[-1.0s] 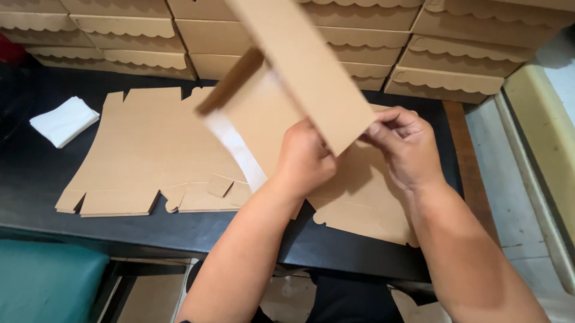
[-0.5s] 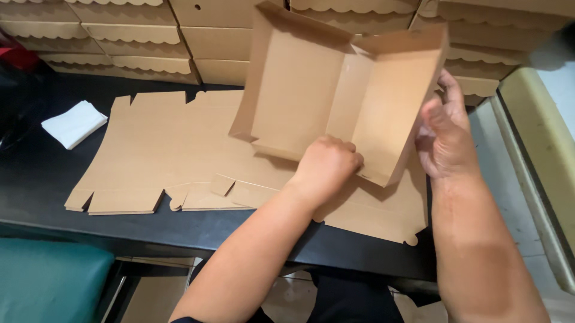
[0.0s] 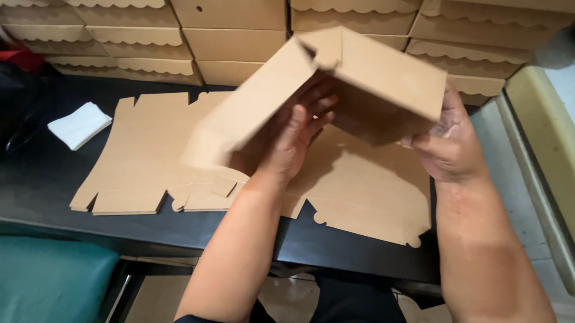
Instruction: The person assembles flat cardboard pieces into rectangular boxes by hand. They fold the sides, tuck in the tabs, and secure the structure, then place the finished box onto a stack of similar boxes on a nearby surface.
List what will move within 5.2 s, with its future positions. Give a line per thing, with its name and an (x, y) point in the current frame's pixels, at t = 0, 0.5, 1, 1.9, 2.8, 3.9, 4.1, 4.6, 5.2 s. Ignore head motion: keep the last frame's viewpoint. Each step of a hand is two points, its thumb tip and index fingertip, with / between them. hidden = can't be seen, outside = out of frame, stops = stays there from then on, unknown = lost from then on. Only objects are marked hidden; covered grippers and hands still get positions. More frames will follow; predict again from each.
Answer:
partly folded brown cardboard box with hinged lid: (323, 85) (278, 106) (309, 104) (303, 95) (303, 98) (300, 108) (300, 108) (303, 110) (303, 115)
left hand: (302, 111)/(313, 79) (319, 137)/(308, 89) (335, 158)/(341, 119) (357, 135)/(357, 121) (349, 134)/(355, 119) (350, 140)/(350, 137) (353, 140)/(353, 135) (351, 139)/(350, 132) (340, 140)/(341, 125)
right hand: (407, 136)/(418, 82) (346, 174)/(369, 117) (373, 149)/(395, 93) (377, 124)/(379, 124) (374, 126)/(375, 127) (378, 125)/(385, 129) (376, 126)/(382, 131) (372, 127)/(378, 133) (380, 123)/(389, 121)

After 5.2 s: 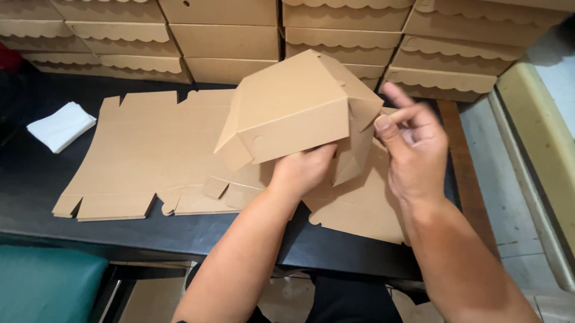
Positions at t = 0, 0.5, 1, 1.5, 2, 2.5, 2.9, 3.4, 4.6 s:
partly folded brown cardboard box with hinged lid: (298, 111) (306, 122) (300, 115) (280, 111) (281, 108) (342, 105) (358, 108) (356, 119) (348, 138)
left hand: (336, 137)/(337, 122) (347, 127)/(339, 101) (342, 126)/(343, 100) (355, 135)/(345, 117) (346, 142)/(352, 121) (255, 83)/(240, 78) (286, 116)/(285, 94) (302, 103)/(306, 93) (308, 121)/(294, 101)
right hand: (378, 120)/(387, 118) (378, 127)/(386, 102) (363, 138)/(377, 113) (362, 138)/(365, 125) (324, 170)/(345, 106) (405, 102)/(406, 84) (422, 95)/(414, 82) (418, 98)/(424, 82) (337, 149)/(338, 115)

